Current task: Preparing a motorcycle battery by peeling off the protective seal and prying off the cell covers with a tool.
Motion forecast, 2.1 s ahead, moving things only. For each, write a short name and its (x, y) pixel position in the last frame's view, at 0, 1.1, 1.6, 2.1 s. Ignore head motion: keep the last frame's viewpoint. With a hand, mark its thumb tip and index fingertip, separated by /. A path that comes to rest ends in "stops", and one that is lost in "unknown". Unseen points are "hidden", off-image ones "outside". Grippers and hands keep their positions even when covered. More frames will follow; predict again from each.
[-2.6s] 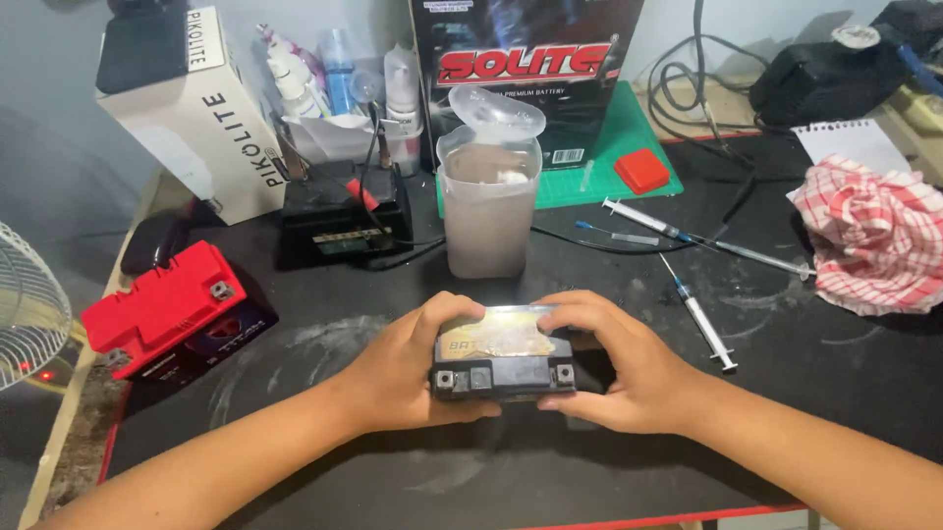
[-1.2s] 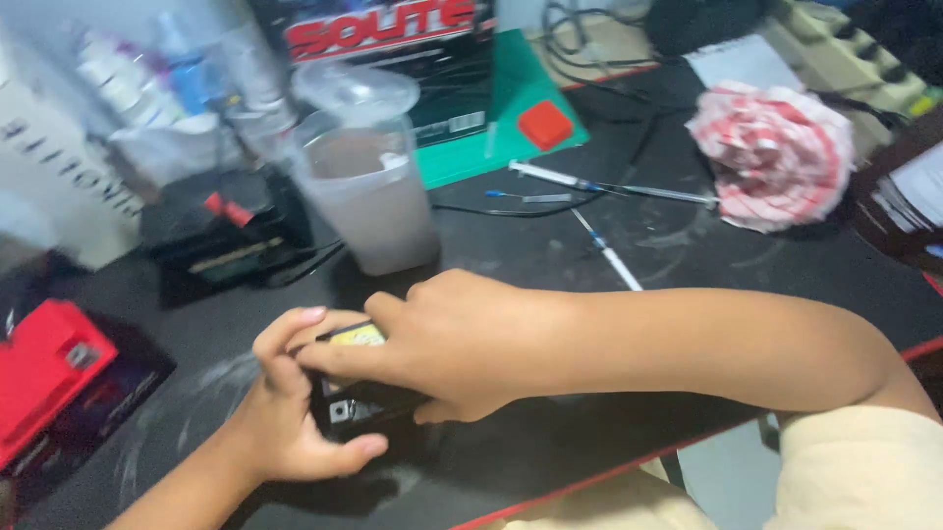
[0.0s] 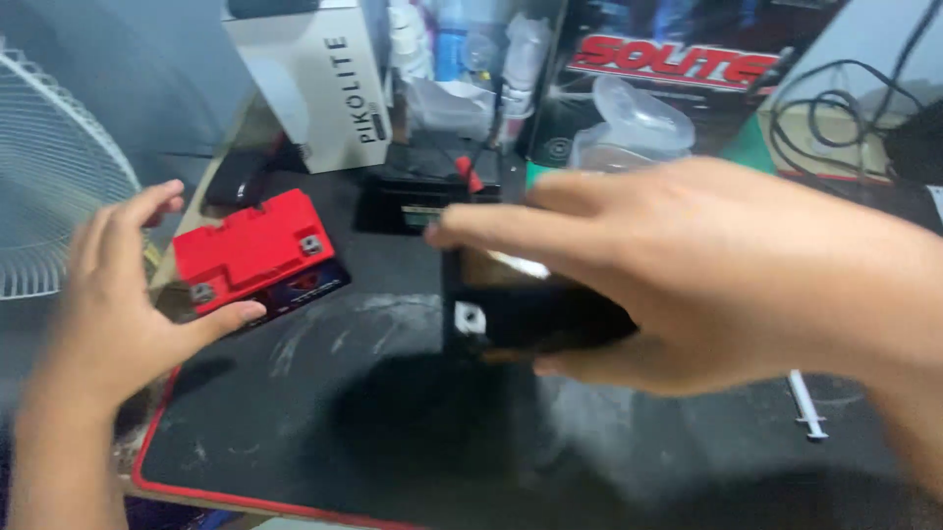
black battery with torn yellow label: (530, 302) (547, 363) (565, 363) (565, 363)
left hand: (253, 316)/(170, 187) (281, 297)/(230, 221) (276, 291)/(226, 216) (378, 369)/(342, 306)
right hand: (520, 365)/(444, 228) (564, 424)/(497, 337) (668, 314)/(677, 295) (766, 409)/(764, 382)

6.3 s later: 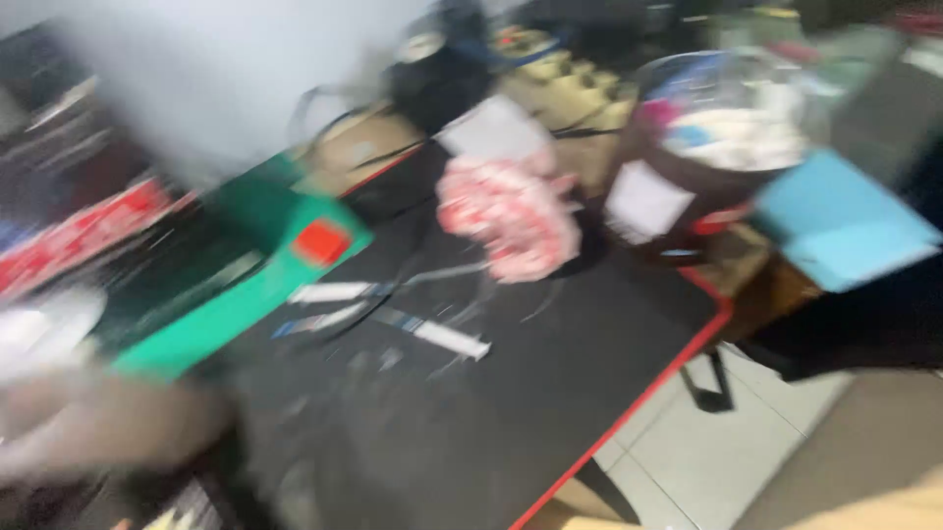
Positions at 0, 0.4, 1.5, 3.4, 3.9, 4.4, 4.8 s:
black battery with torn yellow label: (184, 517) outside outside (836, 119) (839, 109) hidden hidden
black battery with plain glossy top: hidden (247, 461) outside stops
left hand: outside/(164, 473) outside outside unknown

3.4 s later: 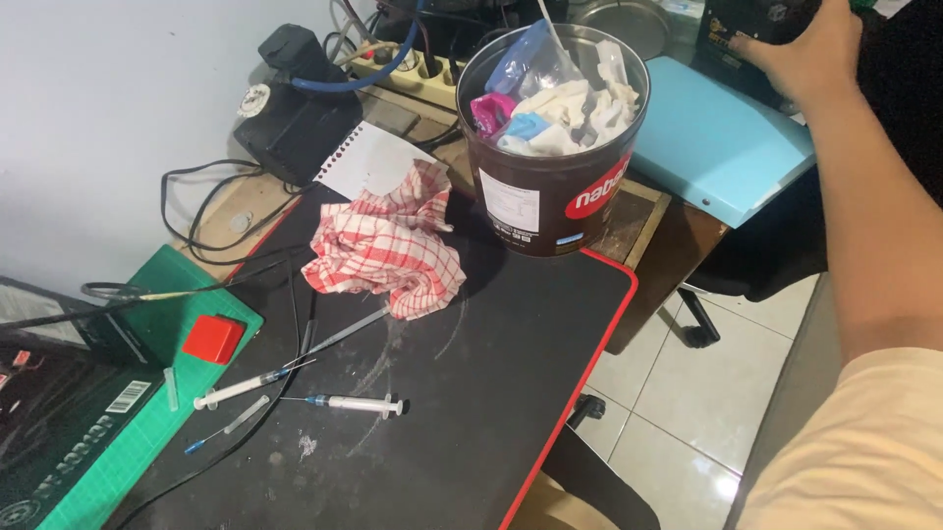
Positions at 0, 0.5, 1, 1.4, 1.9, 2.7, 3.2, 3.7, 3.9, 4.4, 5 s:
small blue screwdriver: (200, 443) (200, 443) (200, 443) (200, 443) (200, 443) (200, 443) (200, 443) (203, 437) (190, 472) outside outside

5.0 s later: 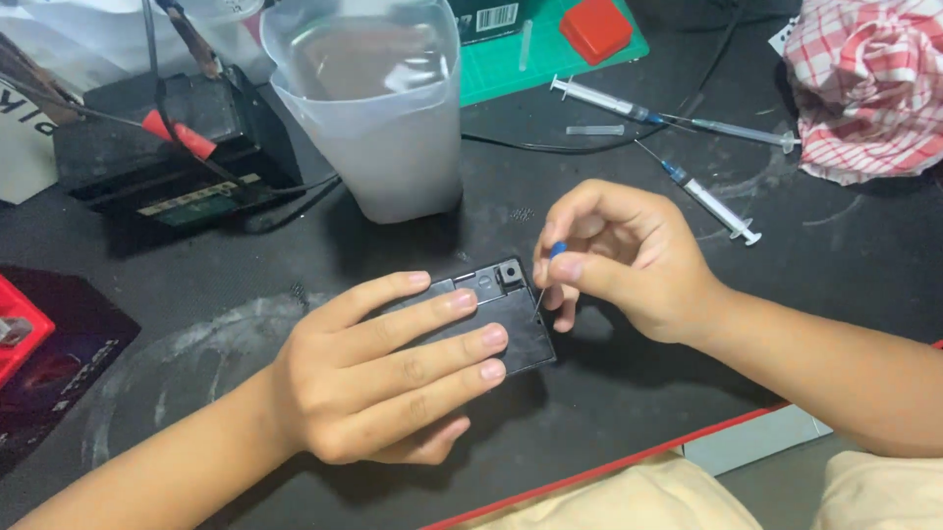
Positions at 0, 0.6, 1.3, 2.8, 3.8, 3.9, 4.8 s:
black battery with plain glossy top: (474, 324) (478, 327) (478, 328) (468, 328) (468, 331) (466, 334) (458, 339)
small blue screwdriver: (556, 256) (563, 258) (575, 311) (568, 314) (558, 348) (555, 356) (442, 419)
left hand: (468, 419)/(497, 372) (462, 424)/(496, 376) (459, 426)/(495, 374) (463, 427)/(492, 378) (453, 427)/(486, 387) (454, 428)/(486, 391) (428, 439)/(434, 316)
right hand: (549, 268)/(551, 252) (559, 266)/(561, 247) (577, 314)/(573, 295) (584, 328)/(584, 311) (571, 370)/(581, 360) (566, 380)/(579, 371) (449, 458)/(471, 450)

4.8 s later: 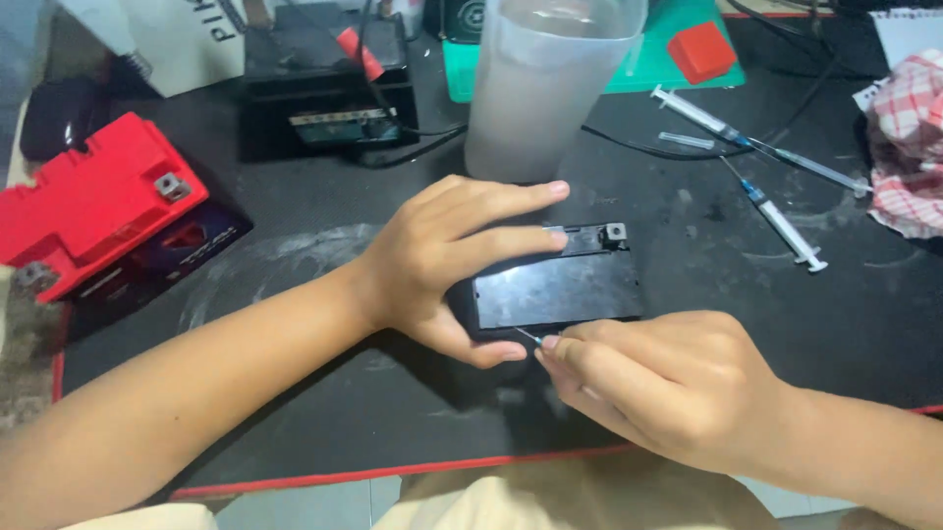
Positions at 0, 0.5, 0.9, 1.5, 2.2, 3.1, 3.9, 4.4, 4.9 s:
small blue screwdriver: (538, 342) (514, 340) (515, 343) (514, 341) (501, 243) (508, 232) hidden hidden hidden
left hand: (527, 352)/(559, 242) (510, 374)/(547, 230) (504, 354)/(544, 235) (499, 339)/(544, 235) (499, 335)/(536, 231) (502, 333)/(530, 233) (507, 328)/(487, 254) (502, 326)/(538, 219) (511, 319)/(542, 242)
right hand: (550, 367)/(573, 363) (531, 368)/(558, 359) (530, 366)/(570, 362) (534, 365)/(559, 352) (543, 247)/(527, 244) (549, 239)/(534, 230) (519, 239)/(498, 238) (532, 186)/(521, 188) (652, 154)/(630, 155)

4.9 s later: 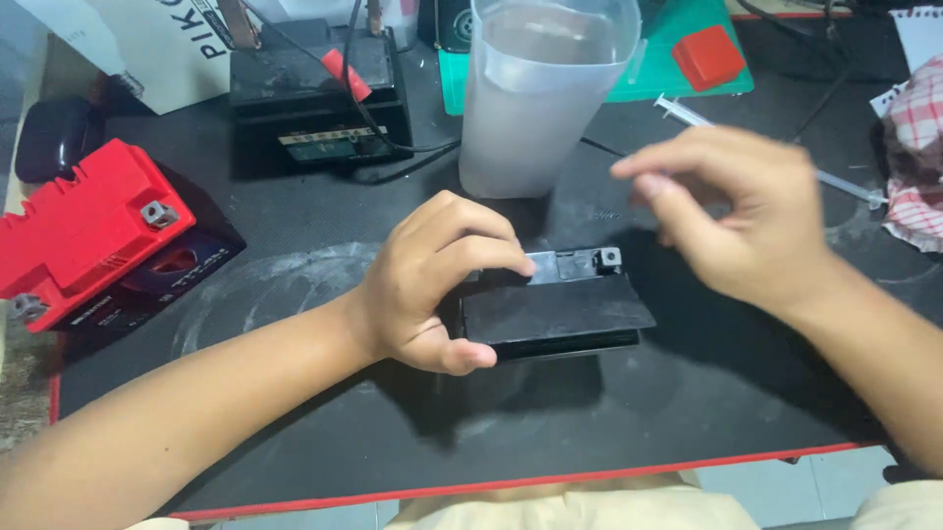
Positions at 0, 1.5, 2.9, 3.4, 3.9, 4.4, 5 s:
left hand: (489, 356)/(527, 268) (490, 357)/(515, 291) (486, 372)/(503, 278) (501, 364)/(505, 283) (489, 361)/(501, 275) (490, 377)/(502, 281) (488, 368)/(522, 274)
right hand: (646, 172)/(623, 172) (686, 269)/(674, 215) (635, 354)/(618, 277) (628, 359)/(616, 281) (627, 350)/(618, 278) (622, 360)/(618, 279) (622, 357)/(613, 279)

